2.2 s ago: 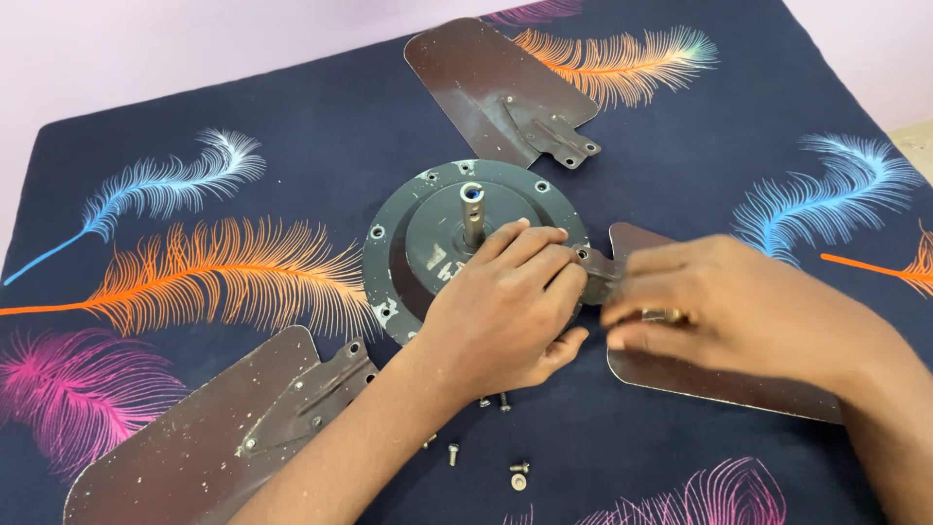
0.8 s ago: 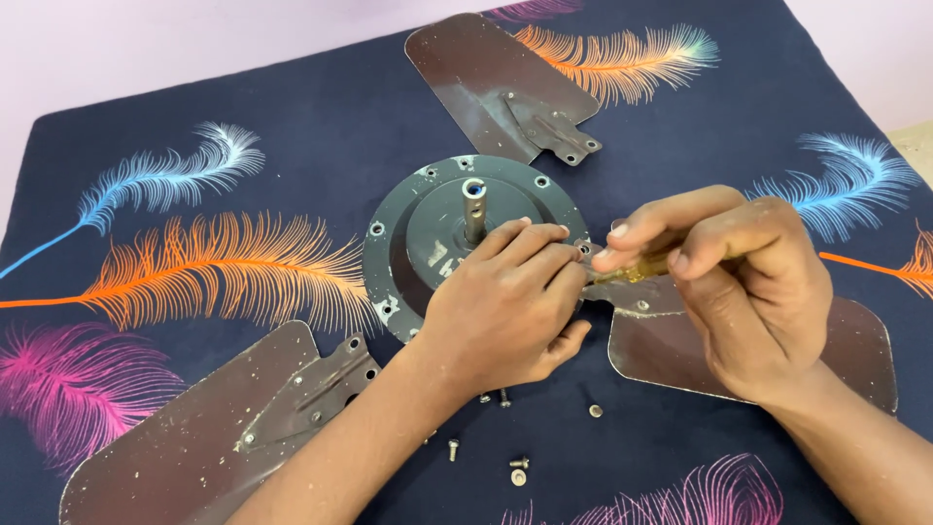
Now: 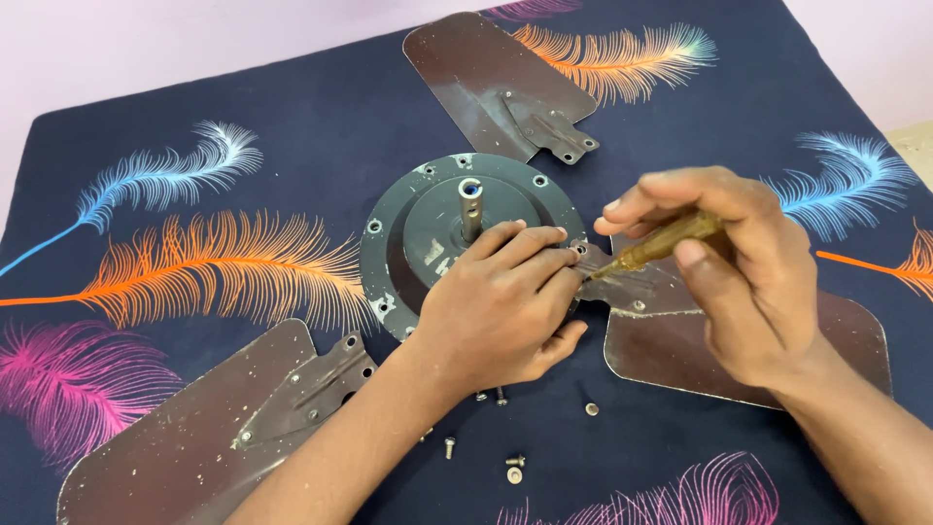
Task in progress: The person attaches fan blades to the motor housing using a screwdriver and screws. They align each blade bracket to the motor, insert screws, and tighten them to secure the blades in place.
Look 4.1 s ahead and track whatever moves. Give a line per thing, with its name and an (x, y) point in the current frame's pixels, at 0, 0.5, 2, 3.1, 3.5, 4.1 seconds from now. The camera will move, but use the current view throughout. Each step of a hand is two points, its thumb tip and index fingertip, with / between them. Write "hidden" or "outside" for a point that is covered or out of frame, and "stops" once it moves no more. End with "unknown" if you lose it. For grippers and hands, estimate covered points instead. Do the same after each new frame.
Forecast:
yellow-handled screwdriver: (656, 245) (647, 247) (636, 246) (615, 250) (612, 252) (627, 252)
left hand: (576, 327)/(571, 273) (581, 327)/(574, 266) (564, 299)/(559, 278) stops
right hand: (680, 236)/(656, 175) (644, 244)/(647, 189) (655, 235)/(661, 182) (595, 253)/(618, 190) (607, 252)/(617, 198) (589, 258)/(611, 190)

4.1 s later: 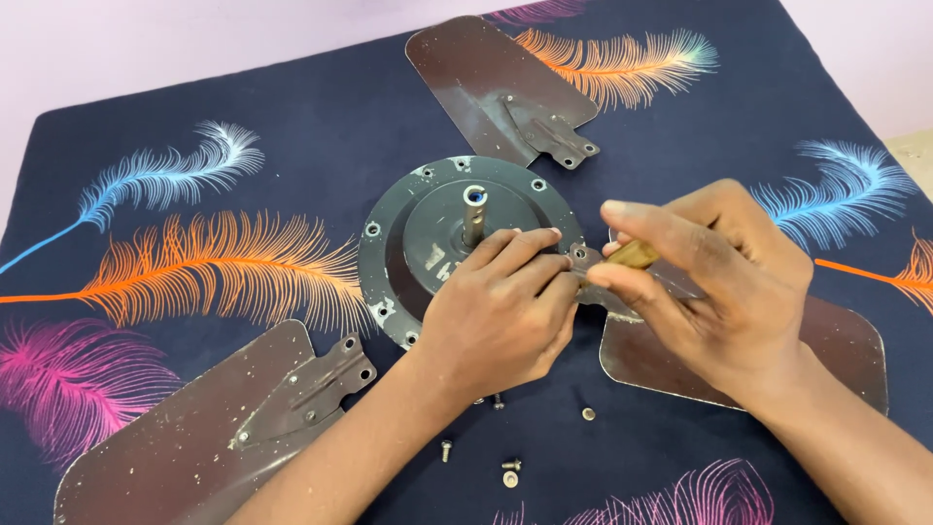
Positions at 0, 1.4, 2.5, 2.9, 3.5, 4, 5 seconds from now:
yellow-handled screwdriver: (630, 257) (614, 274) (644, 254) (626, 263) (636, 257) (627, 274) (630, 278)
right hand: (592, 262)/(614, 195) (614, 280)/(603, 225) (617, 257)/(631, 198) (634, 267)/(615, 201) (610, 272)/(619, 192) (619, 279)/(612, 221) (625, 285)/(614, 223)

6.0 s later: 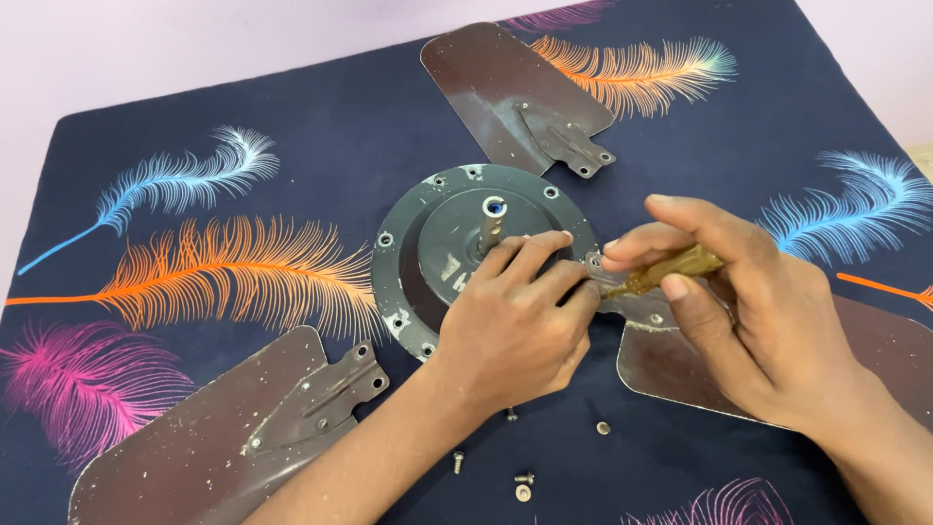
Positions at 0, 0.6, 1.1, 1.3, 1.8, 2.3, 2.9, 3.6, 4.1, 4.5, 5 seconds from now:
yellow-handled screwdriver: (666, 271) (655, 274) (669, 275) (698, 259) (677, 225) (637, 242) (641, 223) (693, 219) hidden hidden hidden
brown metal fan blade: (773, 334) (773, 334) (773, 334) (773, 334) (773, 334) (773, 334) (773, 334) (773, 334) (779, 304) (779, 293) (772, 320)
left hand: (577, 326)/(582, 293) (581, 319)/(581, 290) (579, 321)/(586, 272) (581, 311)/(585, 265) (583, 310)/(580, 273) (584, 316)/(577, 274) (584, 314)/(579, 290) (583, 316)/(571, 292) (585, 315)/(573, 259) stops
right hand: (672, 276)/(659, 199) (631, 285)/(639, 229) (647, 276)/(671, 228) (683, 250)/(723, 214) (675, 221)/(702, 195) (636, 247)/(628, 212) (623, 228)/(640, 165) (681, 223)/(686, 180) (615, 324)/(623, 240) (612, 311)/(615, 242) (616, 313)/(627, 250)

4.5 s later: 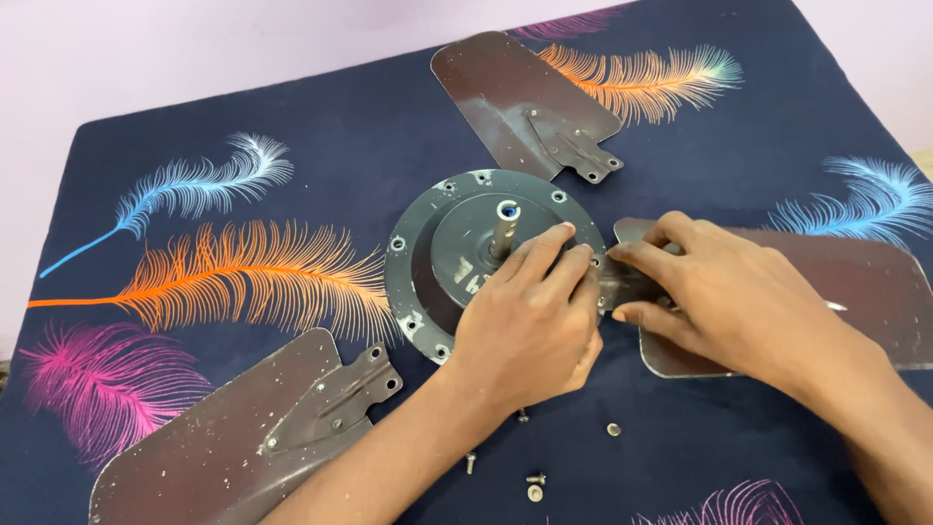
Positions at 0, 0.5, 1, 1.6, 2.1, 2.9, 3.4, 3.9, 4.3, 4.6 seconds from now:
yellow-handled screwdriver: hidden hidden hidden hidden (621, 390) (638, 306) (650, 250) (651, 257) (647, 262) (651, 268)
brown metal fan blade: (787, 296) (780, 322) (785, 316) stops
small silver screw: (614, 429) (614, 429) (614, 429) (614, 429) (611, 429) (608, 325) (605, 256) stops
right hand: (620, 314)/(623, 246) (624, 316)/(635, 254) (620, 316)/(629, 251) (620, 316)/(631, 250) (619, 460)/(617, 424) (648, 276)/(629, 254) (615, 262)/(625, 246) (615, 265)/(613, 244) stops

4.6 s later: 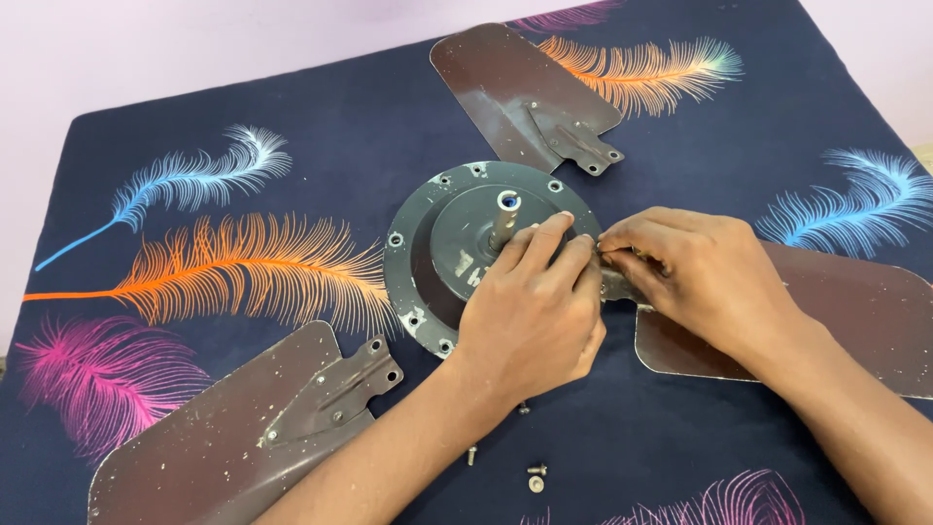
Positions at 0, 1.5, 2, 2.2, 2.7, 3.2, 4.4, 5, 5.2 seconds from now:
right hand: (614, 261)/(612, 240) (625, 259)/(620, 235) (629, 263)/(621, 248) (630, 265)/(622, 244) (634, 271)/(619, 248) (633, 278)/(612, 247) (632, 279)/(614, 249) (631, 274)/(614, 243) (635, 284)/(609, 252)

